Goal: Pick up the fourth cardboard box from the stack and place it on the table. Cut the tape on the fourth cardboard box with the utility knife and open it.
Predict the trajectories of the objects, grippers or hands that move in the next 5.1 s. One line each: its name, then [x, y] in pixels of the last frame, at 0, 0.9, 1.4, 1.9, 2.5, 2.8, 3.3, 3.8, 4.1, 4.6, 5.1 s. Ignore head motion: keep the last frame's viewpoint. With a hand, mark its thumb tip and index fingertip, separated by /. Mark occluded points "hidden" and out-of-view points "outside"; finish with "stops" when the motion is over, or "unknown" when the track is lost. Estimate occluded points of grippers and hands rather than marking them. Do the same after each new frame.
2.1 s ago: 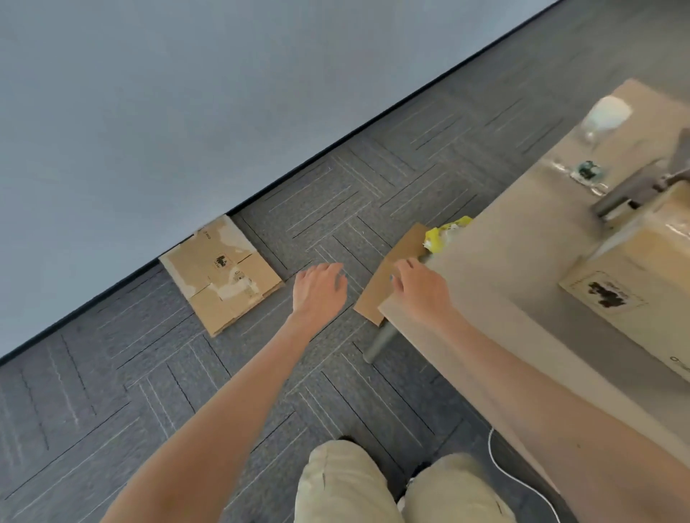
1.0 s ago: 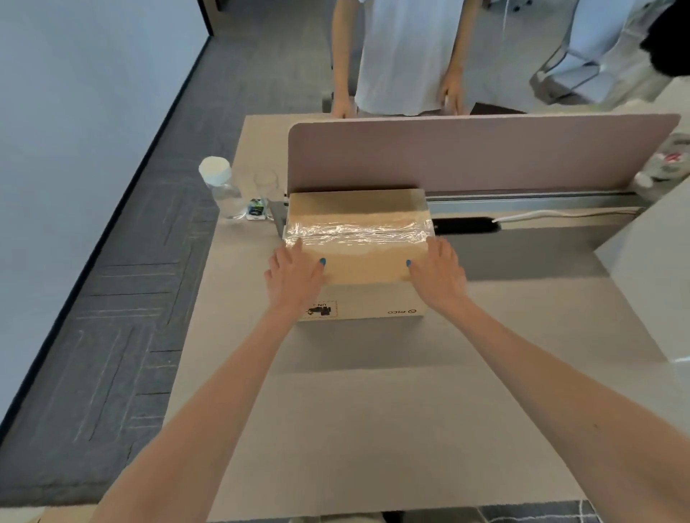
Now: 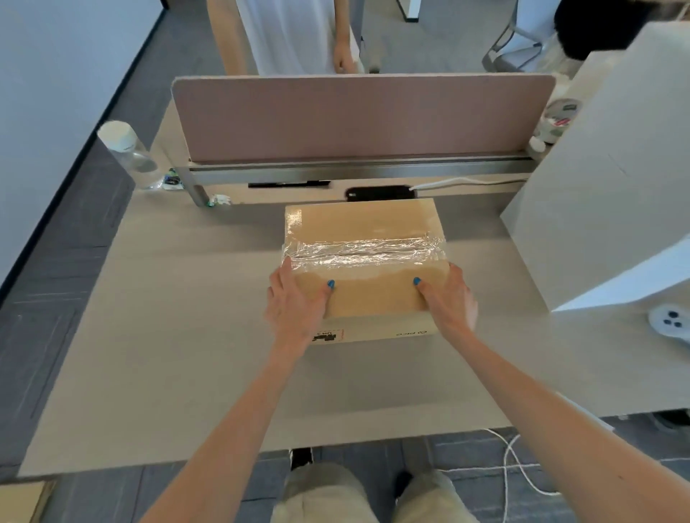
taped brown cardboard box: [367, 265] [418, 301] [430, 305] [430, 305] [430, 305] [430, 305] [431, 305] [430, 303] [428, 303] [416, 301] [426, 303]
white utility knife: [582, 411] [582, 411] [582, 411] [557, 394] [541, 298] [532, 288] [543, 289] [544, 305] [550, 308] [528, 286] [440, 267]
left hand: [330, 280]/[286, 255] [456, 341]/[431, 311] [540, 341]/[524, 310] [538, 343]/[525, 312] [493, 312]/[482, 279] [507, 316]/[480, 279] [507, 316]/[480, 279] [507, 316]/[481, 277] [497, 311]/[484, 276] [403, 304]/[384, 285] [377, 305]/[341, 308]
right hand: [421, 278]/[447, 264] [536, 326]/[527, 328] [593, 399]/[577, 393] [566, 396]/[563, 390] [550, 303]/[538, 306] [544, 290]/[530, 296] [558, 296]/[569, 299] [559, 312]/[568, 325] [567, 310]/[560, 320] [539, 288]/[531, 283] [446, 263]/[441, 257]

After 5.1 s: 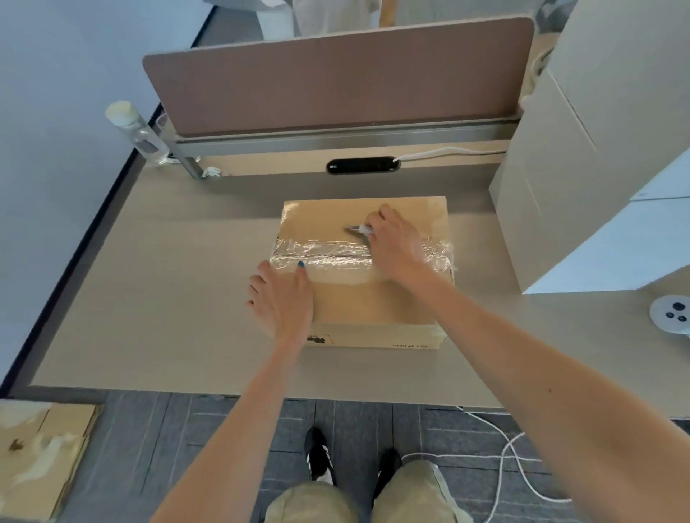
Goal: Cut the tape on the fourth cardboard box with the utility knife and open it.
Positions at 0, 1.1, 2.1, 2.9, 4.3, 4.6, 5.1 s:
taped brown cardboard box: [363, 270] [323, 307] [317, 309] [316, 307] [334, 260] stops
white utility knife: [364, 231] [340, 205] [335, 197] [350, 196] [322, 174] [316, 172] [313, 203]
left hand: [296, 265]/[266, 267] [313, 234]/[310, 205] [309, 211]/[306, 208] [306, 210]/[305, 208] [306, 172]/[305, 171] [302, 172]/[304, 173] [307, 185]/[307, 174]
right hand: [371, 227]/[370, 222] [347, 202]/[348, 204] [341, 190]/[335, 196] [361, 192]/[354, 196] [331, 175]/[333, 180] [332, 183]/[330, 182] [329, 210]/[330, 209]

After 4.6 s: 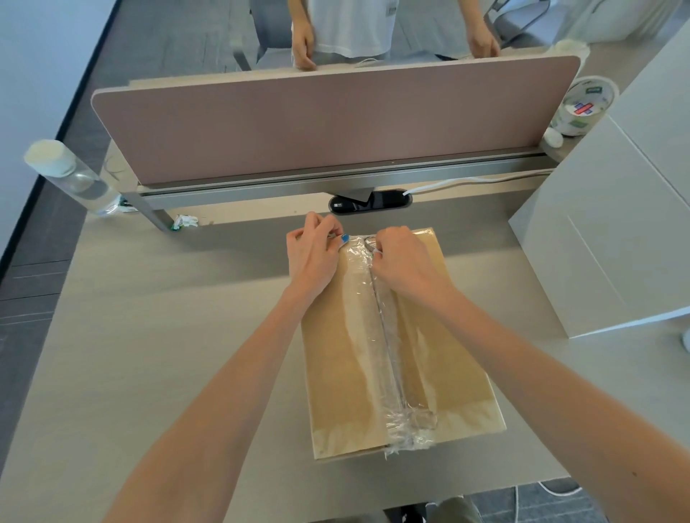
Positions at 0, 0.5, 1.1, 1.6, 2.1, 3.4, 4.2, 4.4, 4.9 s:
taped brown cardboard box: [388, 340] [389, 334] [392, 356] [399, 370] [405, 347] [410, 349] stops
white utility knife: [375, 250] [382, 292] [405, 376] [419, 423] [436, 421] [490, 479] [507, 474] stops
left hand: [333, 235]/[338, 237] [344, 253]/[340, 237] [374, 409]/[359, 359] [379, 446]/[363, 392] [396, 417]/[368, 360] [402, 438]/[408, 400] [405, 406]/[404, 382] [414, 379]/[368, 353] [411, 374]/[352, 333]
right hand: [384, 253]/[387, 256] [397, 296]/[393, 292] [418, 382]/[421, 389] [436, 425]/[448, 443] [452, 421]/[462, 438] [500, 487]/[492, 482] [486, 431]/[498, 419] [476, 401]/[482, 386] [468, 391]/[476, 386]

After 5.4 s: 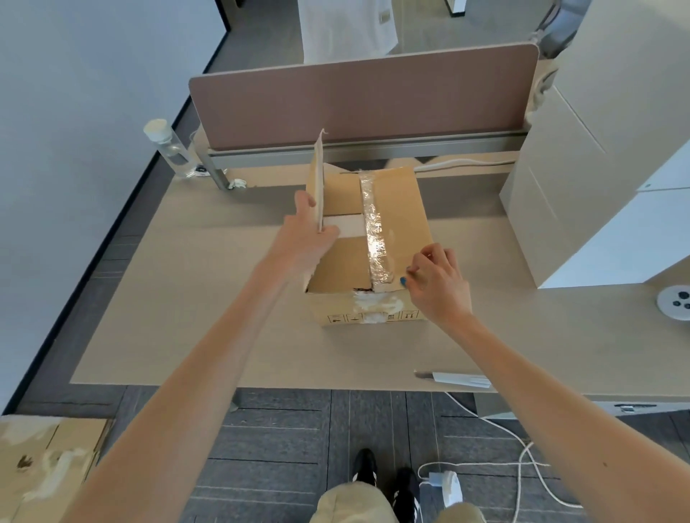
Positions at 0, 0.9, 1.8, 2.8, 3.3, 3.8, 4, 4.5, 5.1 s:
taped brown cardboard box: [367, 239] [347, 236] [369, 236] [362, 226] [358, 224] [366, 238] [366, 241] [367, 231] [366, 237]
left hand: [332, 228]/[318, 208] [326, 256]/[288, 244] [307, 247]/[301, 236] [323, 236]/[316, 213] [319, 217]/[331, 211] [321, 293]/[336, 274] [326, 306]/[333, 258] [327, 292]/[336, 255] [333, 296]/[335, 263]
right hand: [410, 277]/[416, 275] [367, 233]/[395, 222] [418, 248]/[438, 223] [415, 234]/[414, 212] [393, 202]/[398, 209] [395, 287]/[393, 273] [396, 303]/[389, 257] [398, 289]/[390, 255] [392, 288]/[389, 257]

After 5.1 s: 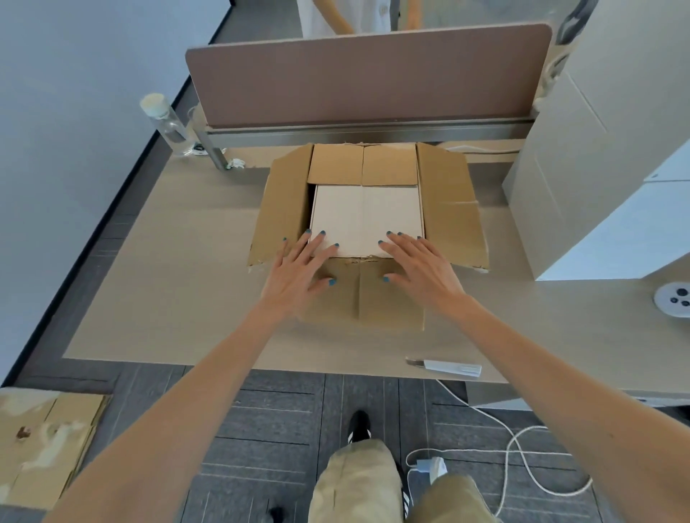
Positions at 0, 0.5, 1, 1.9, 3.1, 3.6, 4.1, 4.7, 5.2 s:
taped brown cardboard box: [365, 221] [365, 221] [365, 220] [372, 233] stops
white box: [365, 221] [365, 221] [365, 221] [365, 221] [365, 221] [365, 221] [361, 210] [366, 206] [375, 167]
left hand: [328, 280]/[331, 246] [341, 199]/[345, 179] [343, 157]/[346, 156] [341, 151]/[339, 136] [342, 202]/[338, 182] [335, 232]/[325, 209] [344, 233]/[323, 204] [359, 231]/[332, 204] [369, 169]/[332, 142]
right hand: [388, 274]/[385, 243] [382, 200]/[381, 181] [383, 157]/[384, 156] [397, 151]/[404, 131] [394, 204]/[408, 182] [383, 221]/[416, 208] [391, 239]/[417, 232] [384, 244]/[412, 227] [405, 187]/[431, 160]

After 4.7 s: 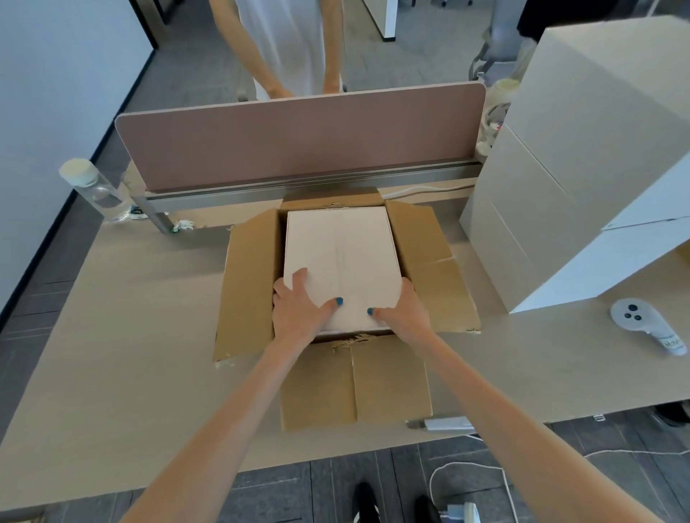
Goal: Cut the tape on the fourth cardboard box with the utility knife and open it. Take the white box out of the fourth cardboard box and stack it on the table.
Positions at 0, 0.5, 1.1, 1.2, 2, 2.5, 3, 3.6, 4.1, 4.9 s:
white box: [341, 267] [353, 237] [511, 2] outside outside outside outside outside outside outside
left hand: [339, 298]/[304, 271] [350, 247]/[304, 218] outside outside outside outside outside outside outside [584, 262]/[584, 222]
right hand: [369, 309]/[392, 285] [390, 261]/[409, 228] [622, 4]/outside outside outside outside outside outside outside [675, 264]/[684, 236]

